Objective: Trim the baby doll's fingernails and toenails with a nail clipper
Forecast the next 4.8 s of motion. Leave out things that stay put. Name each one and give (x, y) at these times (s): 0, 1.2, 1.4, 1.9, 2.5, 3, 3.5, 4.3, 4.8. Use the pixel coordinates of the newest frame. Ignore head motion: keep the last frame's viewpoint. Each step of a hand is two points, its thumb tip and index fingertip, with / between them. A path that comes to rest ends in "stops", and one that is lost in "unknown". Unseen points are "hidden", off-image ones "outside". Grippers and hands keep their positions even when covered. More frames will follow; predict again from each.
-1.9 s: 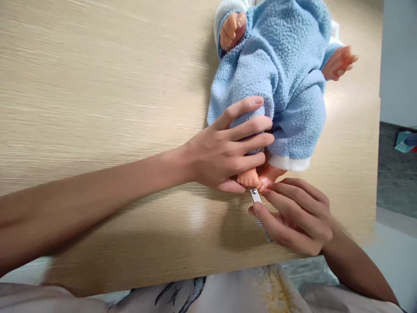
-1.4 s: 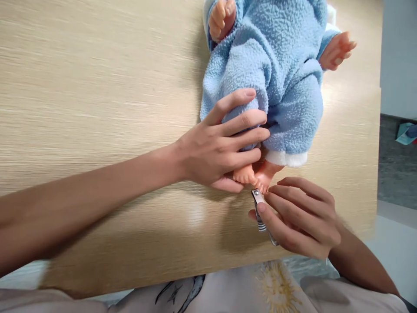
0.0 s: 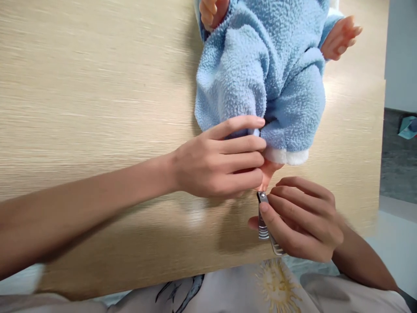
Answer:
metal nail clipper: (264, 217) (266, 231) (271, 231) (288, 251) (279, 238) (273, 230) (269, 228) (268, 220) (268, 217)
left hand: (255, 184)/(252, 176) (257, 187)/(250, 176) (254, 184)/(250, 175) (254, 187)/(248, 177) (256, 185)/(247, 179) (258, 180)/(245, 176) (253, 175)/(247, 178) (252, 177)/(247, 178) (247, 184)/(246, 178)
right hand: (255, 213)/(260, 215) (256, 215)/(260, 215) (258, 219)/(264, 215) (268, 243)/(282, 234) (262, 231)/(277, 222) (258, 221)/(269, 211) (257, 221)/(267, 210) (259, 219)/(270, 218) (261, 215)/(270, 222)

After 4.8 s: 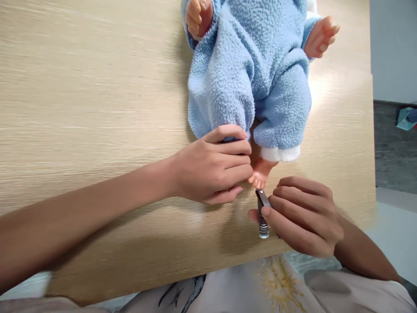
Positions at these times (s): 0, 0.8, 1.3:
right hand: (257, 212)/(266, 219) (253, 206)/(256, 207) (253, 209)/(257, 209)

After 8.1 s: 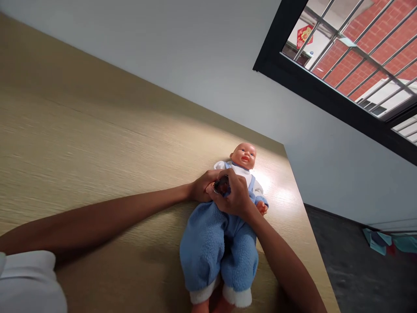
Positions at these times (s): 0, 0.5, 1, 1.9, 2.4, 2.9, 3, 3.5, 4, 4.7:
metal nail clipper: (221, 184) (225, 173) (220, 186) (218, 194) (217, 192) (215, 194) stops
right hand: (209, 186)/(217, 180) (215, 178)/(222, 177) (207, 187)/(217, 182) (206, 192)/(217, 191) (205, 195)/(215, 194) (202, 199)/(214, 195) stops

